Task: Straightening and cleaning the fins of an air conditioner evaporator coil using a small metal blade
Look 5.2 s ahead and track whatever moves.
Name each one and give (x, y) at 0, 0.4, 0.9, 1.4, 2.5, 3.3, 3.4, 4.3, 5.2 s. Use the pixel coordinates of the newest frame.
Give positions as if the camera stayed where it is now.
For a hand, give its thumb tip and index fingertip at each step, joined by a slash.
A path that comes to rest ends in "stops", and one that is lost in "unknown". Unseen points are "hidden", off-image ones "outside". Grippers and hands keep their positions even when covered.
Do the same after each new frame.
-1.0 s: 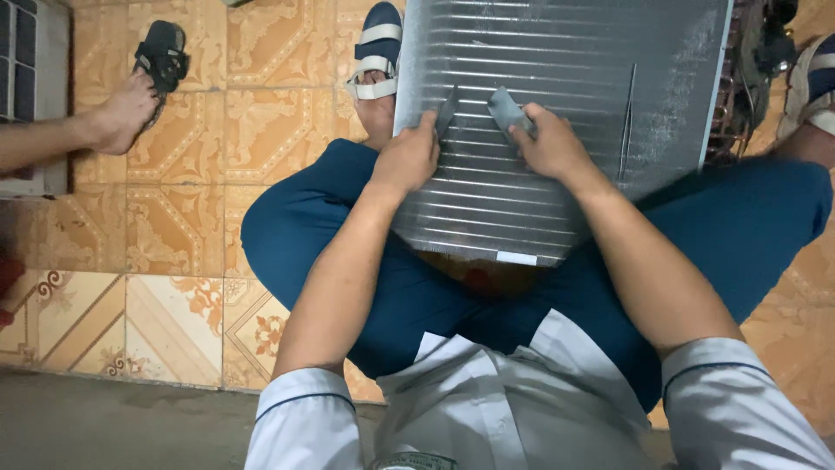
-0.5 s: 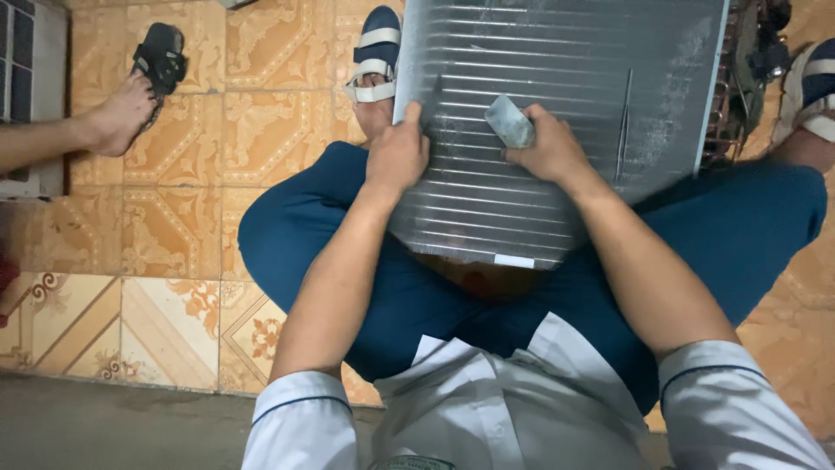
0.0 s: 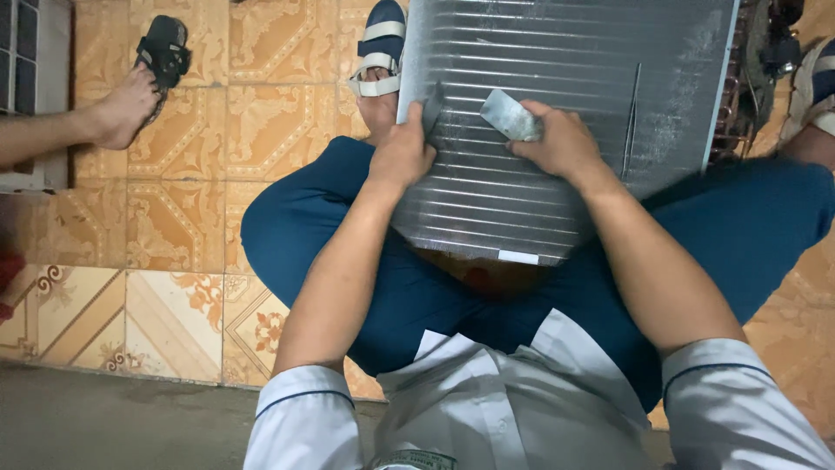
small gray metal blade: (432, 108) (434, 120) (435, 121) (433, 121) (448, 119) (474, 118) stops
wide shiny metal blade: (511, 116) (509, 118) (508, 123) (508, 124) (513, 116) (514, 119) (514, 119) (505, 138) (513, 131)
left hand: (426, 149)/(418, 116) (426, 156)/(420, 117) (425, 155)/(421, 121) (427, 149)/(420, 121) (440, 139)/(436, 125) (460, 137)/(457, 117) stops
right hand: (514, 150)/(520, 106) (512, 146)/(518, 106) (515, 153)/(521, 114) (509, 152)/(522, 114) (517, 145)/(525, 108) (523, 148)/(528, 109) (522, 146)/(528, 109) (498, 144)/(501, 139) (511, 132)/(504, 118)

